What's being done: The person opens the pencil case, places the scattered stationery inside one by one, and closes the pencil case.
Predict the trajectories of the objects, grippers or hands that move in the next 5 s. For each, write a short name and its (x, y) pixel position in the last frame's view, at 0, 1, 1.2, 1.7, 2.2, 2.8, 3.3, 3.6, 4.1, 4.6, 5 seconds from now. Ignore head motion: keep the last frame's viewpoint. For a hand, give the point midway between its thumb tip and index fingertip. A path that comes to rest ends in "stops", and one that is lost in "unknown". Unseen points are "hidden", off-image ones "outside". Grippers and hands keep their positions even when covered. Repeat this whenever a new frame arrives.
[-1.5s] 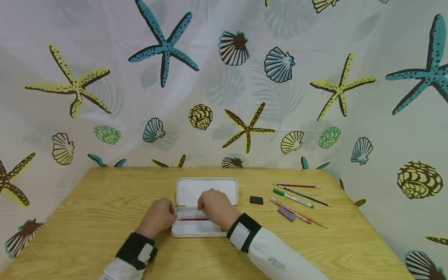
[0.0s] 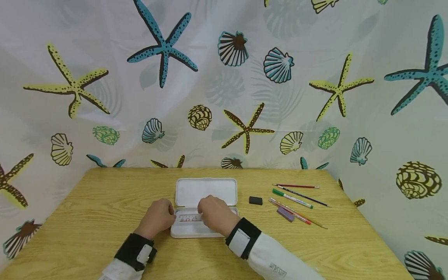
right hand: (204, 211) (214, 210) (218, 208) (231, 205) (250, 200) (270, 198) (278, 202) (279, 206) (277, 207) stops

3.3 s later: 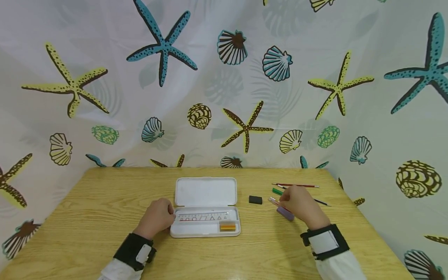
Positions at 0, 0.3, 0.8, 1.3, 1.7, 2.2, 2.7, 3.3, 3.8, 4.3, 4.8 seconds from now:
small purple rectangular case: (286, 213) (286, 213) (284, 214) (283, 214) (281, 212) (280, 212) (280, 213) (280, 214) (280, 214) (279, 214) (275, 209)
right hand: (278, 201) (279, 205) (277, 206) (277, 207) (277, 209) (277, 210) (278, 211) (279, 213) (279, 214) (277, 214) (273, 208)

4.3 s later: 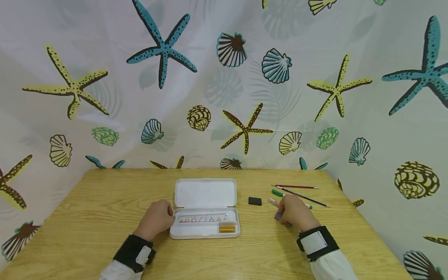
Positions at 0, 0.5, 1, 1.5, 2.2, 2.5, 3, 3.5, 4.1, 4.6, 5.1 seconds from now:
small purple rectangular case: (279, 215) (274, 210) (260, 203) (244, 201) (218, 209) (211, 213) (205, 220) (202, 228) stops
right hand: (277, 215) (272, 210) (259, 203) (244, 202) (219, 209) (213, 212) (207, 218) (204, 225) stops

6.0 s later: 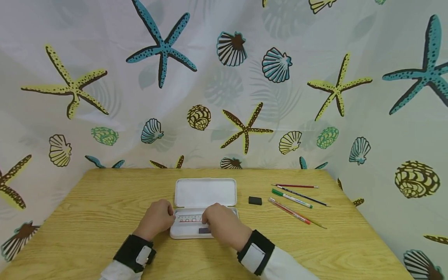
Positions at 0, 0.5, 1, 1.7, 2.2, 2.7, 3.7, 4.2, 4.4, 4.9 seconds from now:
right hand: (209, 221) (227, 207) (252, 197) (276, 197) (282, 203) (284, 206) (284, 206) stops

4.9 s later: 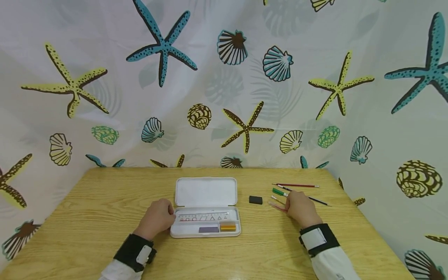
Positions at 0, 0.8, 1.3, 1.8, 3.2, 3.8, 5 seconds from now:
red and clear pen: (283, 209) (283, 208) (281, 205) (277, 201) (243, 198) (222, 205) (201, 218)
right hand: (286, 208) (285, 207) (284, 205) (279, 201) (247, 197) (228, 202) (207, 212)

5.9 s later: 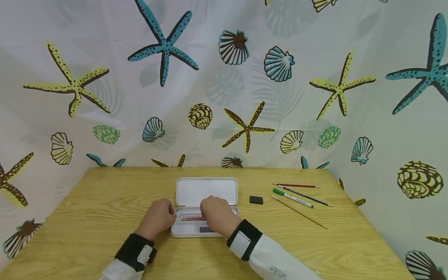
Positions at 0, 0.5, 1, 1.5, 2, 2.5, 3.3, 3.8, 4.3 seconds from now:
right hand: (209, 213) (210, 211) (217, 208) (226, 203) (240, 196) (256, 192) (281, 193) (285, 197) (287, 201)

